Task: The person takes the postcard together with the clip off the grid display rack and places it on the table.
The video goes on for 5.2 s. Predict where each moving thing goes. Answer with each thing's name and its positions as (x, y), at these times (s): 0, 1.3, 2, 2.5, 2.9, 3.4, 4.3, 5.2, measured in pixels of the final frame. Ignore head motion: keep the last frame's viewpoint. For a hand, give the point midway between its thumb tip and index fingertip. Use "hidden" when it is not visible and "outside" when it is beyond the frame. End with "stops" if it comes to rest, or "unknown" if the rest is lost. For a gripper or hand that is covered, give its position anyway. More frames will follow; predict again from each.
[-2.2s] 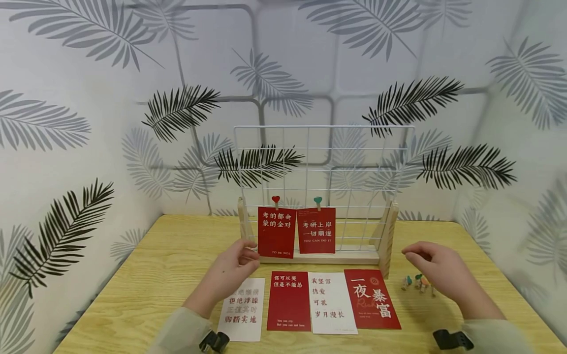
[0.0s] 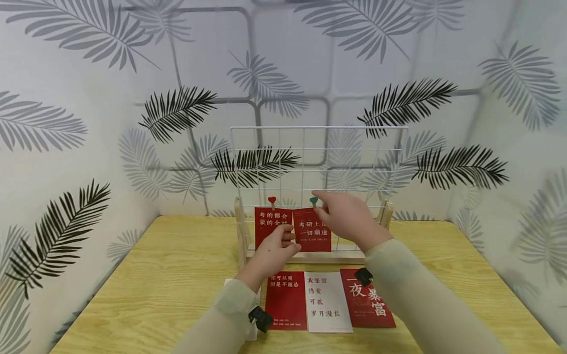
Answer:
red 'YOU CAN DO IT' postcard: (313, 230) (315, 238) (313, 238) (313, 239) (311, 241) (306, 242) (291, 243) (268, 253)
wooden clip with teal heart: (314, 202) (315, 200) (315, 202) (317, 205) (319, 208) (319, 205) (333, 212) (344, 219)
left hand: (298, 230) (299, 227) (298, 226) (297, 227) (296, 229) (291, 230) (277, 233) (257, 241)
right hand: (312, 200) (313, 197) (314, 199) (315, 200) (316, 202) (319, 201) (331, 207) (342, 213)

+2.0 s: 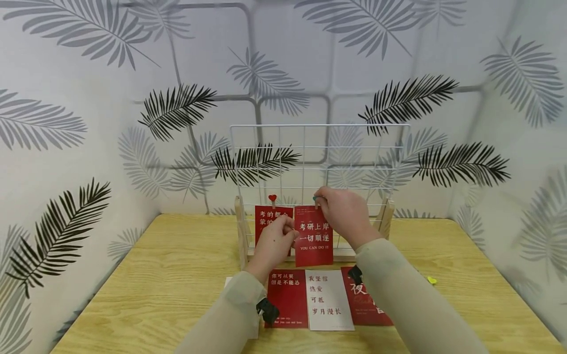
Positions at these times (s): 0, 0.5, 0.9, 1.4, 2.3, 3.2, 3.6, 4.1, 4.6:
red 'YOU CAN DO IT' postcard: (314, 236) (314, 237) (312, 240) (307, 240) (292, 242) (269, 252) (246, 258) (228, 266) (206, 273)
wooden clip with teal heart: (315, 201) (317, 203) (319, 206) (320, 204) (334, 210) (345, 217) (364, 227) (387, 241) (413, 252)
left hand: (299, 225) (298, 225) (297, 227) (292, 228) (278, 231) (257, 239) (237, 243) (220, 250) (201, 255)
right hand: (315, 197) (316, 198) (317, 200) (319, 199) (331, 205) (343, 211) (360, 221) (381, 233) (404, 244)

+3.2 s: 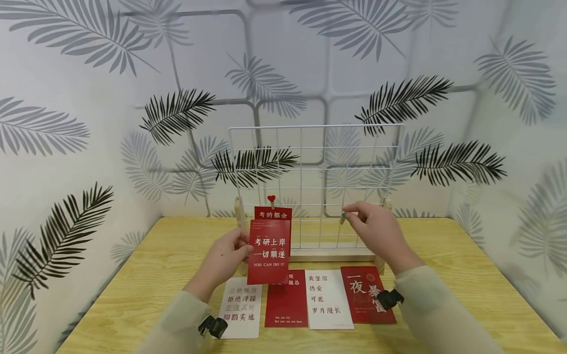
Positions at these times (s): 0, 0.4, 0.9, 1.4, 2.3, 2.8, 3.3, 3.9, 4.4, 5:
red 'YOU CAN DO IT' postcard: (268, 252) (246, 256) (228, 263) (206, 270) (199, 285) stops
wooden clip with teal heart: (343, 216) (361, 226) (384, 239) (410, 250) (436, 268) (437, 281) (438, 282) stops
left hand: (257, 240) (237, 244) (221, 251) (201, 256) (194, 269) (196, 270) (194, 271) (194, 267) (202, 256) (212, 246)
right hand: (341, 211) (358, 220) (378, 232) (402, 243) (427, 260) (426, 269) (427, 271) (426, 263) (421, 255) (407, 249)

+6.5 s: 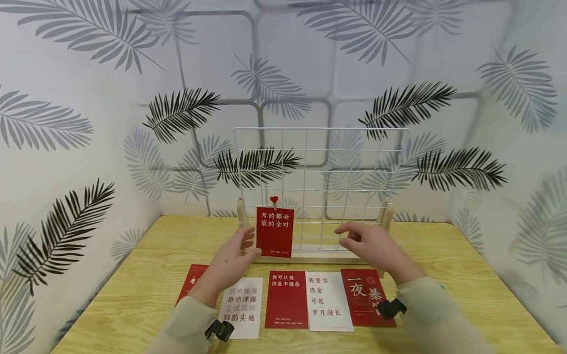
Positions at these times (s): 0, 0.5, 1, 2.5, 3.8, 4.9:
red 'TO BE NO.1' postcard: (275, 232) (275, 232) (277, 234) (275, 243) (267, 243) (246, 248)
wooden clip with red heart: (274, 201) (274, 201) (274, 201) (278, 206) (280, 209) (306, 221)
left hand: (262, 233) (267, 227) (266, 222) (266, 227) (258, 228) (241, 231)
right hand: (334, 233) (300, 216) (276, 201) (278, 200) (282, 203) (306, 216)

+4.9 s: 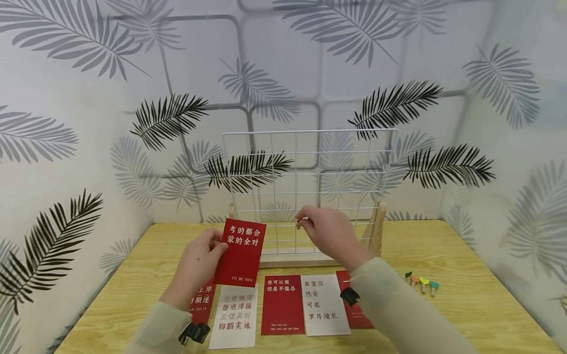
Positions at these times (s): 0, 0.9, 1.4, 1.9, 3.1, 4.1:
red 'TO BE NO.1' postcard: (239, 253) (211, 253) (197, 258) (173, 268) (147, 293) (154, 301)
wooden clip with red heart: (299, 223) (335, 233) (366, 241) (392, 251) (447, 285) (448, 295)
left hand: (233, 236) (206, 237) (192, 241) (171, 251) (151, 274) (153, 281)
right hand: (298, 218) (332, 225) (362, 232) (385, 240) (434, 272) (432, 278)

